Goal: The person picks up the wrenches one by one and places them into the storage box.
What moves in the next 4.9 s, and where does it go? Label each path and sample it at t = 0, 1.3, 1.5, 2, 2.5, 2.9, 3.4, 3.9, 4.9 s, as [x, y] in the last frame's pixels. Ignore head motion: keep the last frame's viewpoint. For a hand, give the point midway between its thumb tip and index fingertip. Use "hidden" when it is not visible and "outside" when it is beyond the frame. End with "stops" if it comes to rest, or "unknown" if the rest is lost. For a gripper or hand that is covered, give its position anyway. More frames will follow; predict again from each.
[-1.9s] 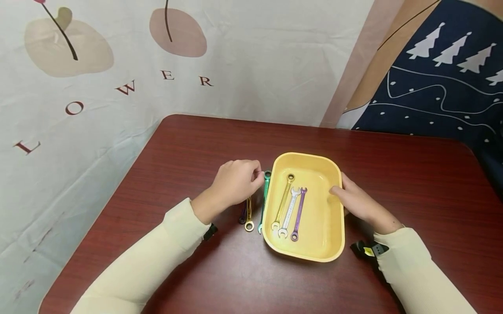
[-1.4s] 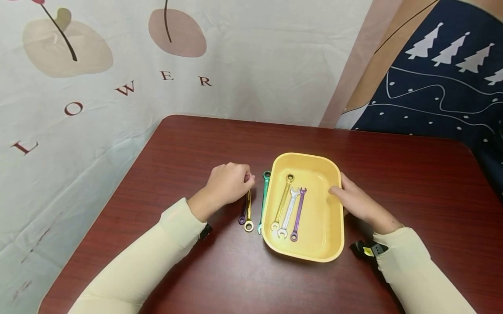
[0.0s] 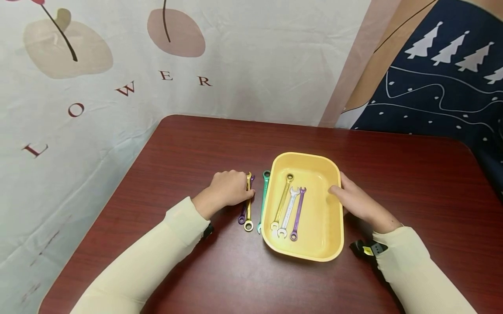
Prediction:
gold wrench: [249, 201] [247, 204] [247, 204] [246, 203] [248, 198] [253, 194] [262, 193] [278, 195] [299, 208]
left hand: [240, 195] [239, 198] [239, 197] [239, 195] [240, 188] [246, 185] [255, 183] [272, 185] [293, 198]

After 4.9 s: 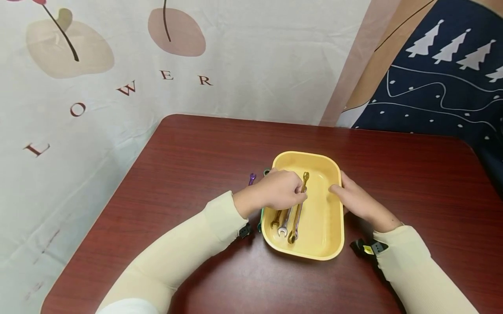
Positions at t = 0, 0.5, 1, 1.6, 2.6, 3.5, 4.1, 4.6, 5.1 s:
gold wrench: [299, 207] [305, 212] [306, 212] [303, 217] stops
dark purple wrench: [250, 186] [250, 186] [250, 186] [250, 186] [250, 186] [250, 186] [250, 186] [249, 196] [249, 197]
left hand: [293, 197] [299, 204] [299, 205] [297, 209] [299, 206] [277, 175] [249, 179] [241, 195] [239, 195]

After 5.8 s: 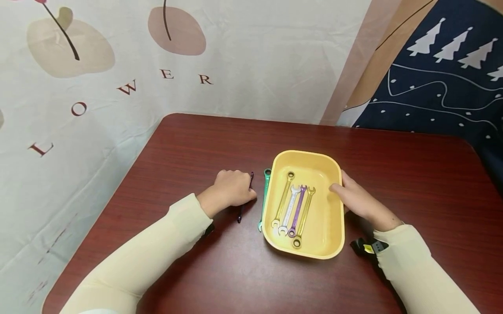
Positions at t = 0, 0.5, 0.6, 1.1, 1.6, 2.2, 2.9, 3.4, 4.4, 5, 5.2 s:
dark purple wrench: [246, 197] [246, 197] [246, 198] [251, 191] [262, 187] [277, 189] [285, 194] [283, 196] [278, 199] stops
left hand: [239, 194] [238, 194] [239, 194] [241, 188] [251, 185] [269, 185] [277, 191] [276, 194] [274, 192] [266, 174] [255, 173]

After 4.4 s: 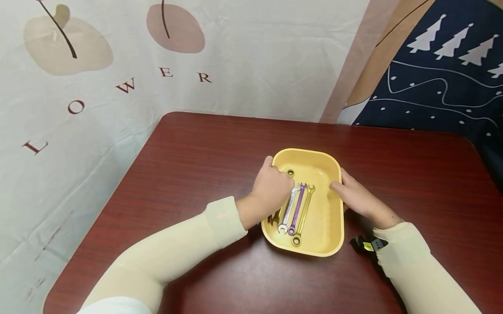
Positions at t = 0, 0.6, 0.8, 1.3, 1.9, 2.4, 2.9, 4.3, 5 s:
green wrench: [262, 200] [262, 200] [262, 200] [263, 197] [261, 196] [250, 195] [248, 195] [243, 195] [248, 189]
left hand: [274, 190] [265, 172] [255, 171] [253, 186] [254, 189] [245, 191] [243, 191] [240, 188] [245, 182]

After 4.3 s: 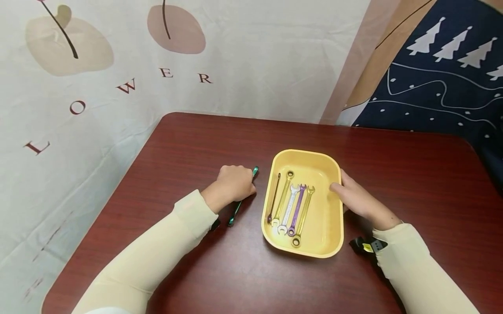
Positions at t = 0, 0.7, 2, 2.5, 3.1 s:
green wrench: [244, 196] [249, 190] [301, 201] [304, 207] [300, 209]
left hand: [240, 188] [245, 182] [298, 193] [302, 199] [297, 202]

